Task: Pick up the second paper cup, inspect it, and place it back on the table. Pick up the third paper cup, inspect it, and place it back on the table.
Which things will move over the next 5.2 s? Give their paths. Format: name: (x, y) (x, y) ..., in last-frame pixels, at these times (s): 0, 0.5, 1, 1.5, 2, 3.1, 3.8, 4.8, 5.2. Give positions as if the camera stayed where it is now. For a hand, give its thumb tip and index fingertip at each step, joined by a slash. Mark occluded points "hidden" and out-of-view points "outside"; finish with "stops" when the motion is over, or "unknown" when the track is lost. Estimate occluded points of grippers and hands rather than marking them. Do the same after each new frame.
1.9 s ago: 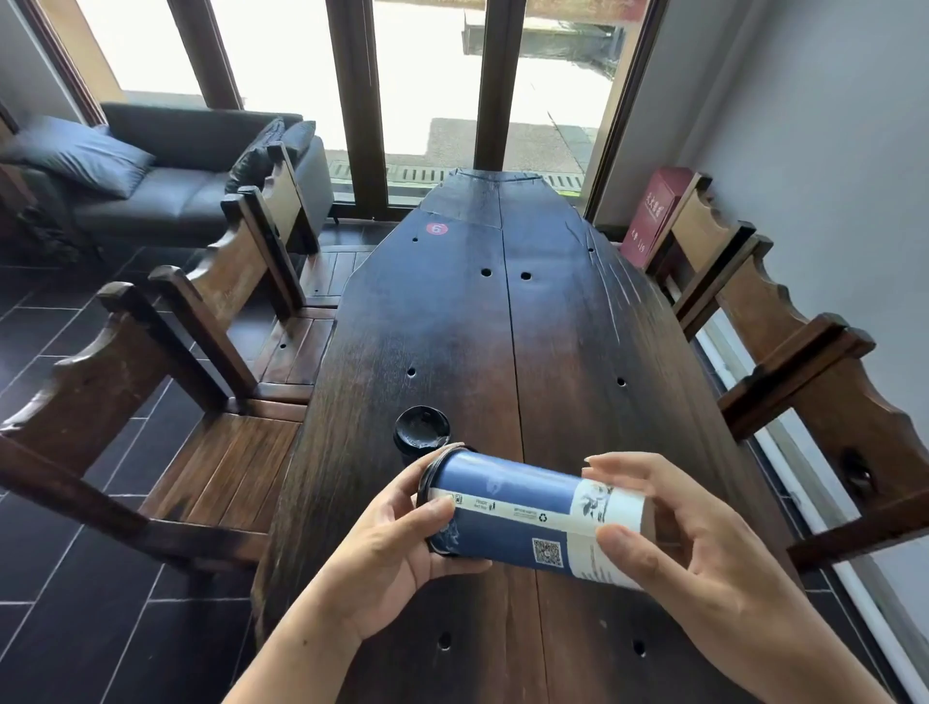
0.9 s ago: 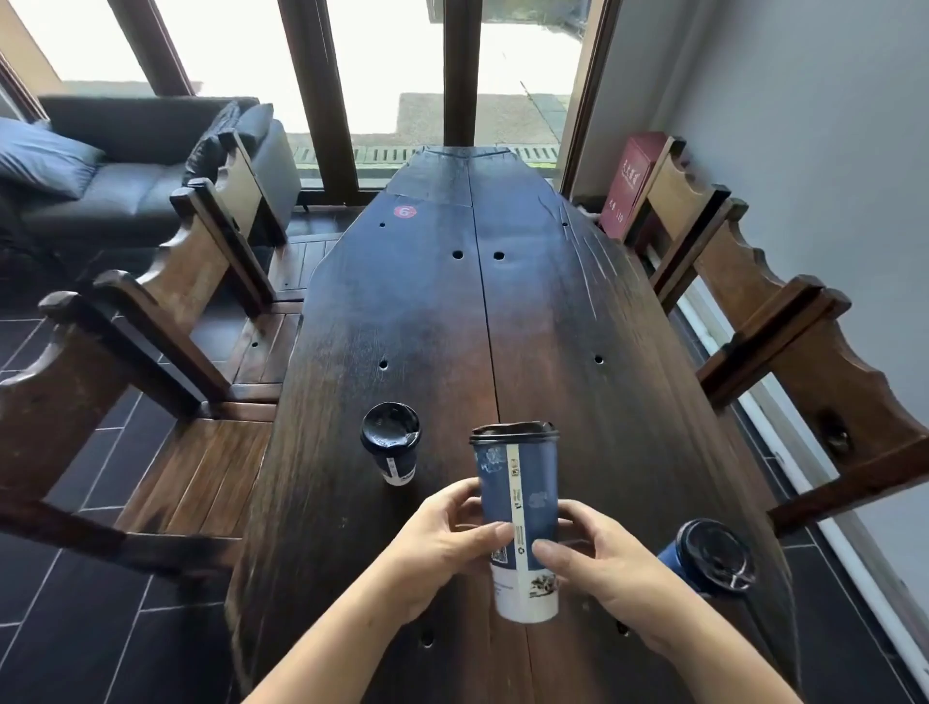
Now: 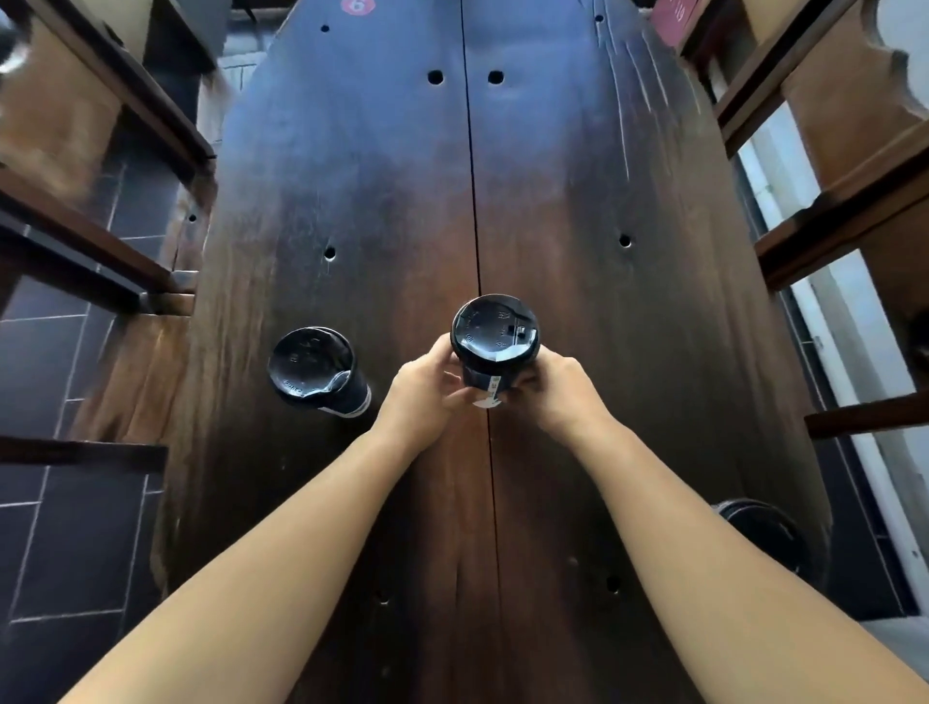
blue paper cup with black lid: (493, 350) (492, 363) stops
blue paper cup with black lid: (758, 534) (758, 534) (758, 534) (758, 534) (758, 534) (738, 545) outside outside outside
left hand: (479, 393)/(472, 348) (490, 403)/(477, 348) (479, 419)/(463, 366) (456, 485)/(437, 421) (513, 513)/(503, 449) (717, 592)/(719, 523) outside/(736, 570) outside/(694, 634) outside/(711, 595)
right hand: (505, 391)/(506, 372) (499, 402)/(505, 370) (503, 419)/(514, 382) (516, 475)/(539, 437) (581, 521)/(595, 471) (764, 594)/(777, 483) outside/(867, 459) unknown

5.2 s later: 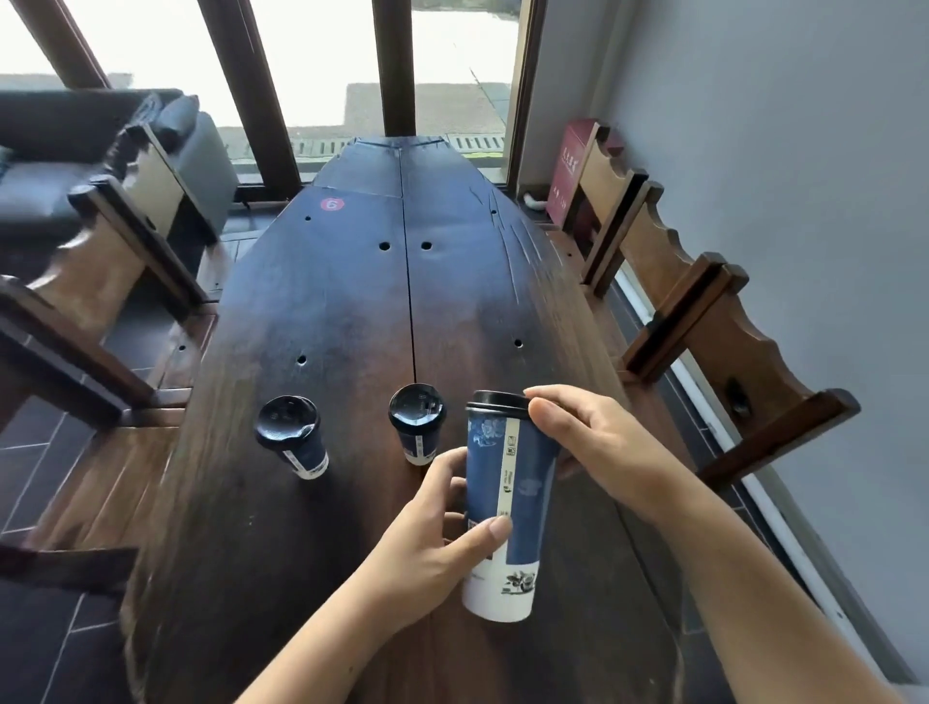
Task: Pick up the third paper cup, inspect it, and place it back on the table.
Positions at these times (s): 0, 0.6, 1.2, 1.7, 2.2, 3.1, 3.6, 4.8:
blue paper cup with black lid: (508, 504) (544, 512) (531, 483) (531, 482) (525, 488) (521, 492) (542, 489) (632, 430)
left hand: (511, 523)/(493, 457) (551, 548)/(534, 491) (532, 524)/(526, 473) (532, 520)/(522, 472) (528, 520)/(520, 473) (528, 520)/(519, 493) (539, 520)/(539, 471) (632, 418)/(606, 391)
right hand: (537, 403)/(516, 394) (554, 496)/(548, 441) (544, 501)/(538, 446) (545, 506)/(541, 449) (499, 450)/(508, 437) (497, 450)/(514, 468) (508, 425)/(525, 449) (651, 313)/(605, 327)

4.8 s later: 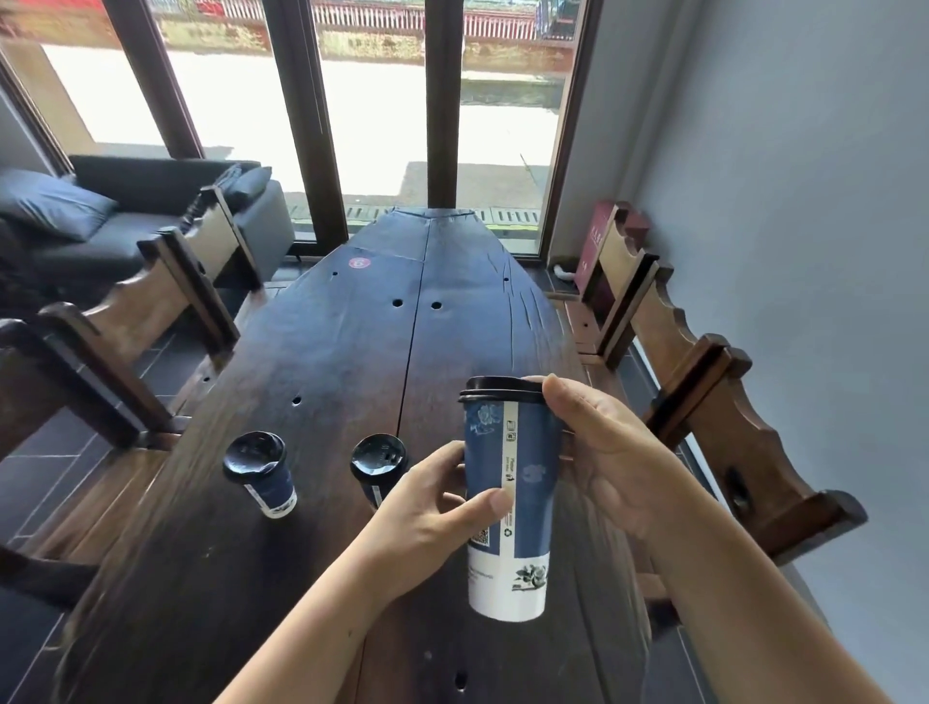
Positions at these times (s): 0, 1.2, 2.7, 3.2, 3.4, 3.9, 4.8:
left hand: (509, 484)/(508, 455) (435, 498)/(436, 458) (454, 544)/(453, 478) (457, 549)/(449, 456) (440, 483)/(462, 466) (451, 512)/(455, 472) (439, 467)/(487, 494)
right hand: (529, 381)/(511, 392) (577, 455)/(561, 443) (565, 470)/(559, 437) (580, 478)/(570, 446) (571, 488)/(562, 445) (572, 494)/(565, 421) (575, 500)/(564, 456)

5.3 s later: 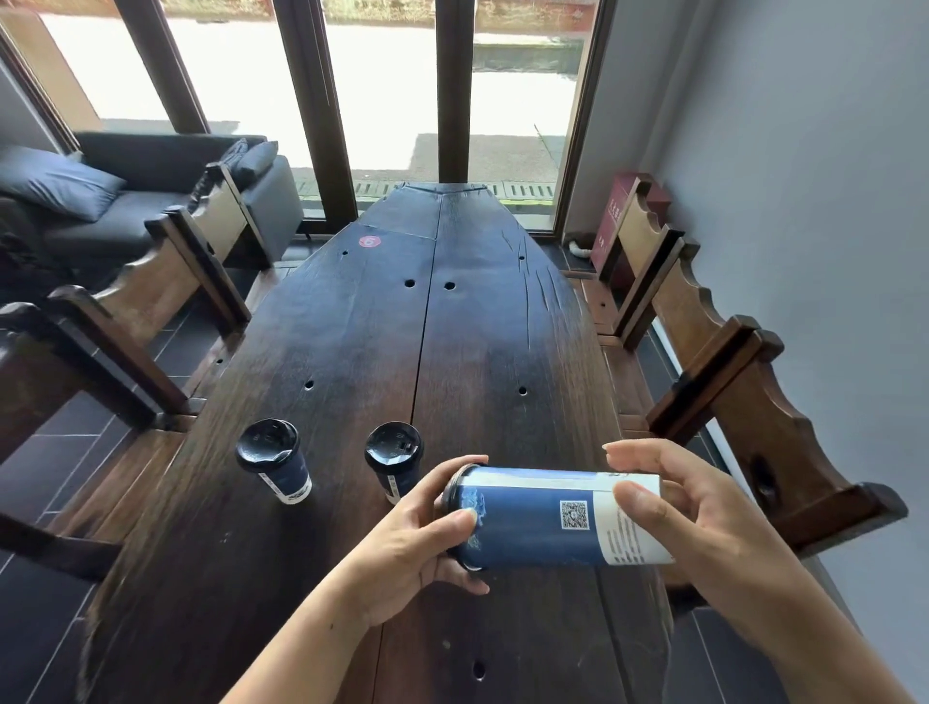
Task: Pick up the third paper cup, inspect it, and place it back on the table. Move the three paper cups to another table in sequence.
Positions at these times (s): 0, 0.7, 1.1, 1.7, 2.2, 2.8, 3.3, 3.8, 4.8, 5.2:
blue paper cup with black lid: (555, 518) (543, 504) (536, 512) (526, 492) (514, 464) (521, 453) (515, 456) (516, 459) stops
left hand: (481, 519)/(490, 463) (474, 498)/(475, 425) (518, 475)/(511, 432) (529, 494)/(521, 456) (514, 490)/(510, 448) (515, 489)/(512, 437) (512, 489)/(506, 439) (510, 493)/(500, 444) (463, 565)/(449, 521) (422, 542)/(413, 502)
right hand: (638, 498)/(607, 449) (614, 515)/(581, 494) (550, 576)/(542, 531) (550, 513)/(543, 481) (522, 495)/(519, 463) (524, 491)/(528, 447) (517, 491)/(523, 450) (518, 493)/(521, 452) (522, 561)/(536, 536) (504, 544)/(524, 522)

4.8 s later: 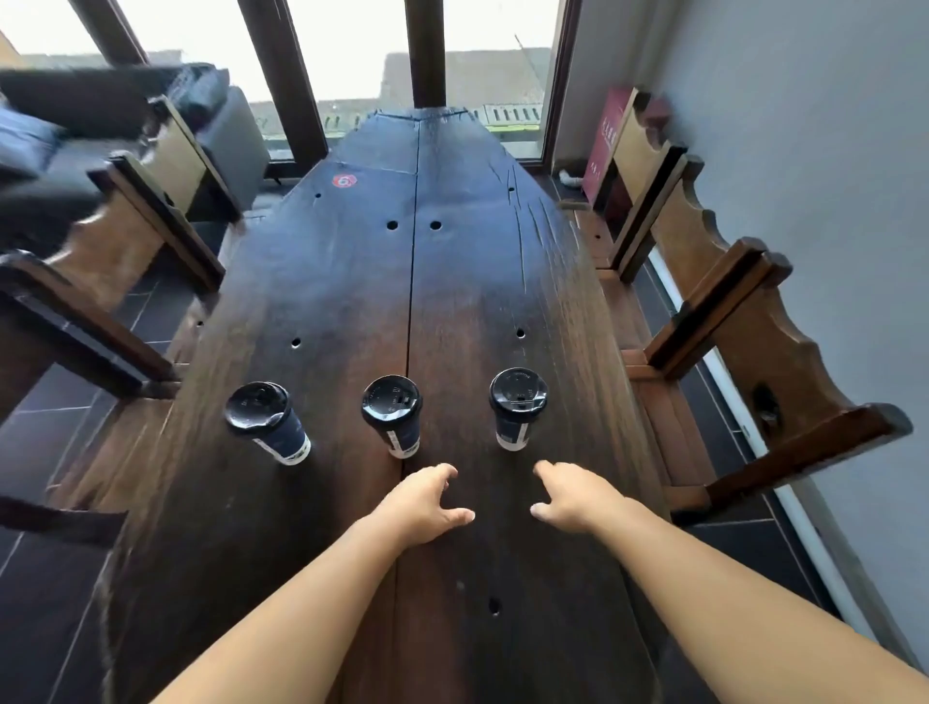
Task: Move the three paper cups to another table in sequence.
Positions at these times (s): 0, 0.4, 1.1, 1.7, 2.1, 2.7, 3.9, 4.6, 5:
blue paper cup with black lid: (270, 424) (270, 424) (270, 424) (266, 419) (246, 414) outside hidden hidden hidden
left hand: (472, 514)/(454, 471) (427, 497)/(415, 457) (254, 514)/(254, 484) (249, 453)/(256, 401) (245, 445)/(245, 406) outside unknown
right hand: (531, 506)/(544, 480) (513, 493)/(531, 469) (308, 504)/(328, 480) (272, 450)/(280, 409) (246, 436)/(252, 405) outside unknown

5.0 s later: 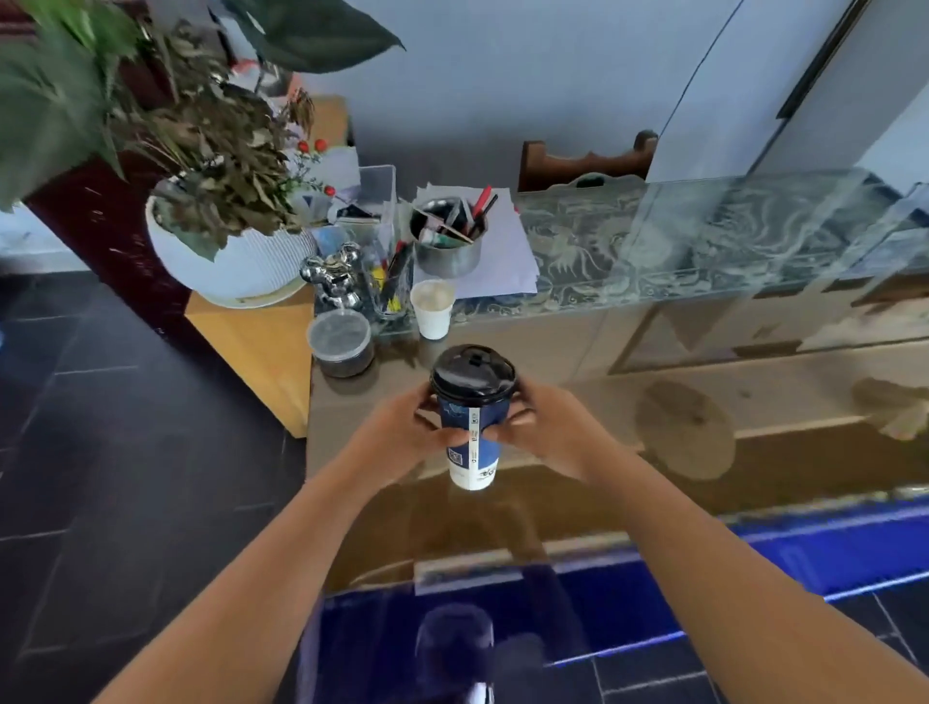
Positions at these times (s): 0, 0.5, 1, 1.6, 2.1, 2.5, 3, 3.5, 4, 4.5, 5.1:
blue paper cup with black lid: (473, 414) (469, 355) (470, 357) (481, 369) (481, 369) (481, 369) hidden hidden hidden hidden hidden
left hand: (465, 437)/(458, 396) (461, 389)/(451, 355) (464, 391)/(452, 350) (446, 440)/(423, 400) (405, 535)/(388, 481) outside outside unknown
right hand: (484, 431)/(486, 389) (484, 381)/(483, 343) (483, 389)/(483, 347) (510, 432)/(521, 394) (513, 502)/(512, 461) (161, 660)/(173, 586) outside unknown

